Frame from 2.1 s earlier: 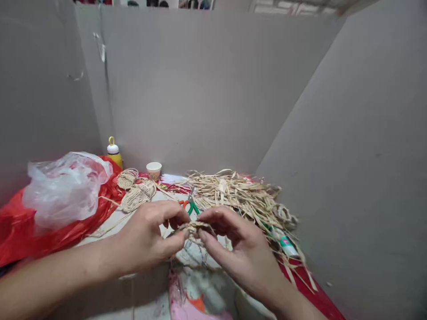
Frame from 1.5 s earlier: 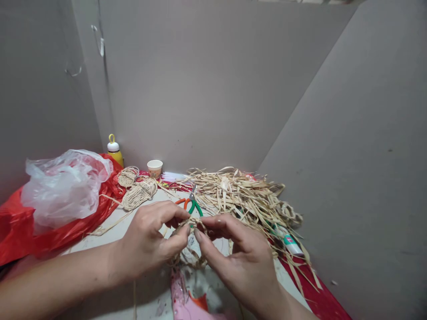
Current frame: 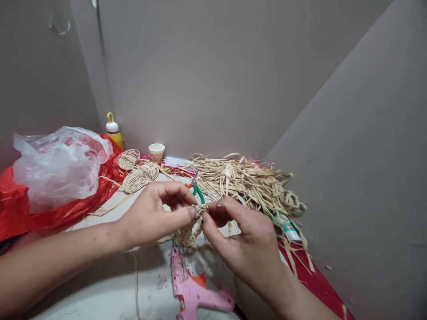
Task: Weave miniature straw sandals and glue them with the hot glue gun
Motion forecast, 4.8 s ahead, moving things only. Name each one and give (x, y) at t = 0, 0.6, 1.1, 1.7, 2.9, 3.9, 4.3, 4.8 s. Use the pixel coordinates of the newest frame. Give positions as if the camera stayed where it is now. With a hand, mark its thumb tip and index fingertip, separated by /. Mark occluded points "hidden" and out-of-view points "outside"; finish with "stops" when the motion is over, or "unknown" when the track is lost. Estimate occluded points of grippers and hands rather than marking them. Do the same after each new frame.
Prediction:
miniature straw sandal with braided cord: (191, 228) (190, 233) (193, 241) (192, 241) (195, 245) (198, 221) (184, 186) (188, 190)
left hand: (192, 212)/(196, 210) (193, 215)/(194, 211) (194, 220)/(196, 217) (194, 223)/(193, 221) (192, 222)/(190, 223) (200, 212)/(194, 226) (188, 193)/(183, 196) (194, 200)/(188, 198)
right hand: (209, 214)/(208, 221) (206, 216)/(204, 219) (206, 220)/(203, 222) (204, 220)/(199, 224) (201, 221)/(200, 225) (218, 238)/(197, 243) (217, 215)/(215, 197) (196, 204)/(192, 207)

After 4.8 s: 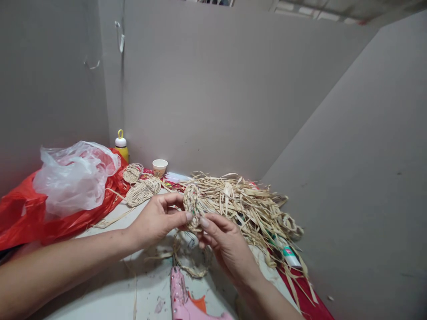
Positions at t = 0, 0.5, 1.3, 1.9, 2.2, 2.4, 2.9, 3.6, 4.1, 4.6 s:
miniature straw sandal with braided cord: (193, 207) (192, 213) (193, 248) (198, 236) (198, 228) (203, 216) (201, 219) (201, 226) (202, 240) (209, 216)
left hand: (200, 217)/(194, 215) (203, 228)/(190, 219) (196, 224)/(189, 240) (194, 230)/(188, 230) (194, 223)/(184, 220) (194, 212)/(184, 211) (194, 214)/(183, 212) (193, 221)/(194, 218) (194, 229)/(202, 228) (186, 198)/(189, 198)
right hand: (200, 221)/(196, 223) (199, 220)/(193, 228) (205, 250)/(225, 264) (208, 237)/(215, 253) (208, 228)/(210, 242) (208, 228)/(201, 208) (207, 229)/(203, 217) (207, 232)/(201, 222) (199, 225)/(192, 255) (212, 209)/(206, 221)

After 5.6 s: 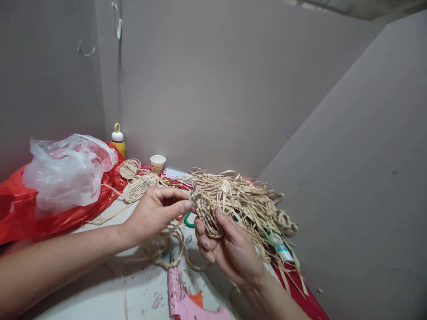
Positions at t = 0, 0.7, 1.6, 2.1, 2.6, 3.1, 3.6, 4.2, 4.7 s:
miniature straw sandal with braided cord: (207, 214) (207, 216) (225, 201) (224, 200) (219, 200) (222, 204) (217, 206) (212, 206) (210, 205)
left hand: (193, 206)/(194, 208) (203, 210)/(197, 211) (223, 189)/(209, 188) (220, 190)/(220, 175) (219, 181)/(220, 186) (213, 182)/(214, 182) (214, 184)/(216, 177) (211, 185)/(215, 181) (210, 183)/(213, 180)
right hand: (215, 209)/(202, 216) (212, 210)/(198, 217) (239, 206)/(209, 215) (241, 212)/(213, 219) (220, 218)/(219, 195) (251, 207)/(224, 214) (227, 215)/(219, 209) (221, 217)/(214, 208) (218, 221)/(212, 204)

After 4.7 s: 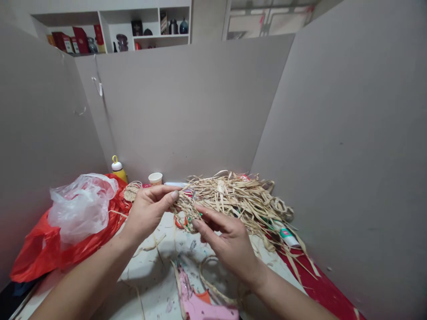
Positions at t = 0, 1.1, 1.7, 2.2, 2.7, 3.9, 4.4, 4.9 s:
miniature straw sandal with braided cord: (186, 210) (196, 216) (198, 223) (202, 202) (175, 189) (159, 240) (166, 251) (155, 238)
pink hot glue gun: (198, 304) (198, 304) (198, 304) (198, 304) (198, 304) hidden (205, 254) (208, 258)
left hand: (180, 194)/(183, 191) (194, 209)/(192, 215) (194, 210)/(190, 211) (195, 209)/(190, 203) (168, 186)/(165, 183) (160, 226)/(157, 224) (170, 236)/(174, 233) (166, 235)/(172, 221)
right hand: (195, 222)/(190, 209) (201, 212)/(199, 209) (201, 225)/(201, 222) (207, 204)/(210, 201) (210, 188)/(205, 174) unknown

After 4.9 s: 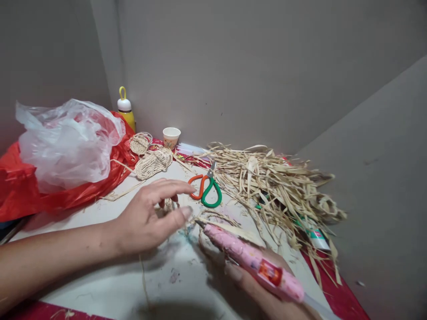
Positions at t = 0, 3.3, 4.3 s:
miniature straw sandal with braided cord: (171, 212) (180, 238) (184, 232)
pink hot glue gun: (252, 260) hidden (235, 281)
left hand: (189, 212)/(200, 195) (185, 232)/(188, 218) (181, 232)/(191, 221)

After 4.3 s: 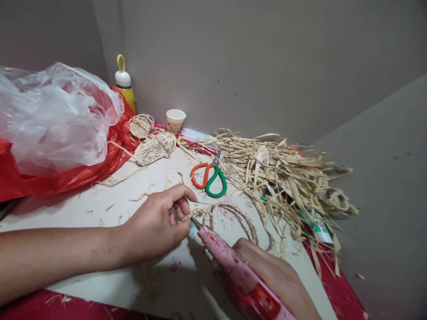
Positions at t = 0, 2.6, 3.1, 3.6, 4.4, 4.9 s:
miniature straw sandal with braided cord: (187, 222) (183, 230) (178, 202) (183, 217) (202, 234) (198, 238)
pink hot glue gun: (242, 276) hidden hidden (194, 289) stops
left hand: (184, 222)/(195, 211) (184, 223)/(190, 208) (181, 189)/(175, 174) (184, 201)/(170, 180) (205, 206)/(190, 195) (201, 213)/(188, 203)

